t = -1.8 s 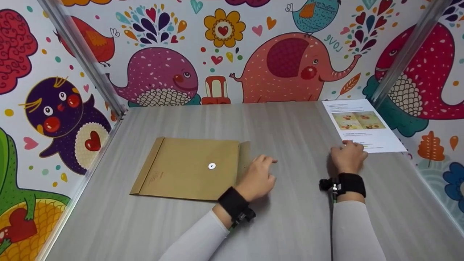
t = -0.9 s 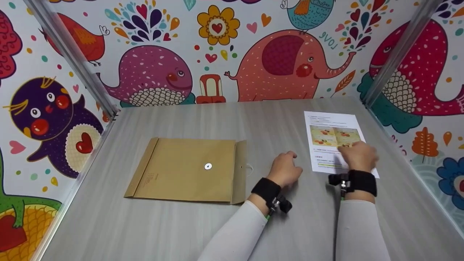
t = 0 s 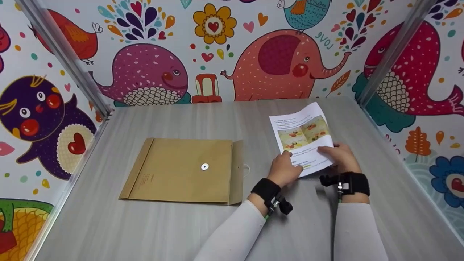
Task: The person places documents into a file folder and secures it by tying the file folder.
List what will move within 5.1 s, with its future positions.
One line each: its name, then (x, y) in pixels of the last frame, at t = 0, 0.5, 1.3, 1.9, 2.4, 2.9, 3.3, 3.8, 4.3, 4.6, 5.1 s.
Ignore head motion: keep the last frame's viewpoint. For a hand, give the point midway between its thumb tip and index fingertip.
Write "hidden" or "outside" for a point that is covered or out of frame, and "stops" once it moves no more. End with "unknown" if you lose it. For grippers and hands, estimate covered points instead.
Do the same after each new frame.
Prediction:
white printed sheet of paper: (304, 139) (304, 142) (293, 116) (248, 125) (256, 129) (273, 137) (267, 141) (276, 137) (284, 128) (286, 127) (278, 142)
left hand: (296, 163) (292, 162) (283, 149) (236, 127) (243, 126) (239, 128) (230, 130) (225, 132) (230, 170) (228, 173) (221, 155)
right hand: (321, 150) (323, 156) (306, 123) (261, 144) (266, 158) (312, 134) (302, 143) (308, 139) (315, 136) (317, 135) (309, 141)

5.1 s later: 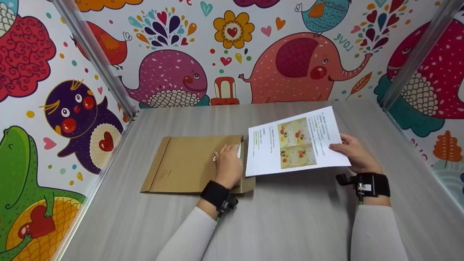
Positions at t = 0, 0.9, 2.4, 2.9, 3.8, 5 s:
white printed sheet of paper: (294, 144) (281, 146) (258, 157) (257, 157) (262, 154) hidden
brown string-tie file folder: (200, 165) (199, 162) (207, 165) (207, 165) (219, 171) (216, 173)
left hand: (237, 155) (232, 149) (245, 157) (246, 156) (260, 163) (244, 166)
right hand: (326, 143) (312, 146) (268, 156) (273, 156) (259, 167) (266, 181)

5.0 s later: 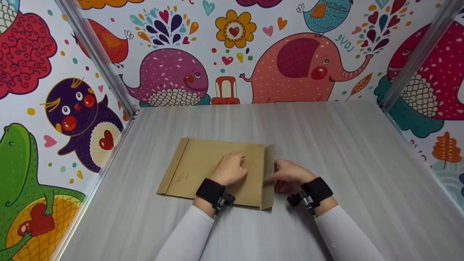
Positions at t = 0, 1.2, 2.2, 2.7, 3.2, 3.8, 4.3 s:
brown string-tie file folder: (218, 173) (251, 152) (260, 142) (247, 156) (259, 149) (270, 176) (254, 187)
left hand: (245, 165) (243, 154) (216, 128) (225, 138) (226, 140) (238, 142) (224, 138)
right hand: (266, 180) (301, 138) (323, 122) (307, 125) (315, 120) (306, 129) (287, 144)

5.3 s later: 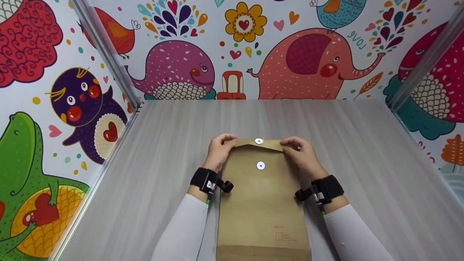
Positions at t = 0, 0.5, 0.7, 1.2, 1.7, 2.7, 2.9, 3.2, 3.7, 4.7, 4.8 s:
brown string-tie file folder: (261, 197) (262, 199) (262, 198) (259, 196) (259, 198) (257, 189) (265, 186) (276, 190) (281, 189) (302, 179) (302, 180)
left hand: (236, 142) (243, 154) (252, 170) (261, 176) (260, 177) (249, 168) (250, 168) (244, 164) (238, 164) (244, 168) (243, 159)
right hand: (282, 149) (282, 153) (282, 153) (279, 158) (276, 168) (275, 189) (279, 183) (285, 182) (287, 178) (266, 186) (268, 186)

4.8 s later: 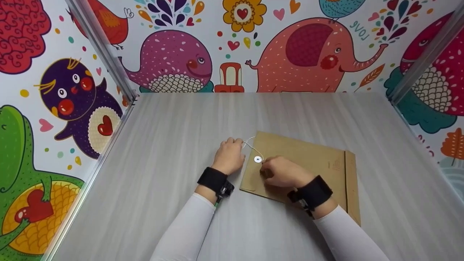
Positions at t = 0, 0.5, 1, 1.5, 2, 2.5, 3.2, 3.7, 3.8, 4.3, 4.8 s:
left hand: (242, 153) (249, 160) (245, 165) (246, 167) (227, 163) (211, 153) (233, 157) (259, 180) (261, 183) (261, 184) (261, 187)
right hand: (267, 181) (267, 183) (268, 184) (267, 183) (267, 181) (268, 178) (268, 176) (269, 174) (267, 172) (259, 173) (257, 164)

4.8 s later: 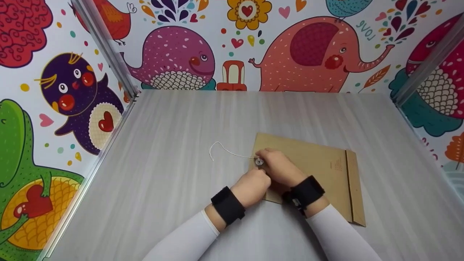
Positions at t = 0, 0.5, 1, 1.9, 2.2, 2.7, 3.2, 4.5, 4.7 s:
brown string-tie file folder: (304, 176) (304, 176) (305, 176) (305, 177) (305, 177) (304, 177) (306, 176) (300, 167) (299, 167)
left hand: (262, 188) (262, 189) (261, 190) (265, 198) (266, 198) (265, 198) (269, 197) (260, 193) (260, 193)
right hand: (258, 164) (258, 157) (279, 153) unknown

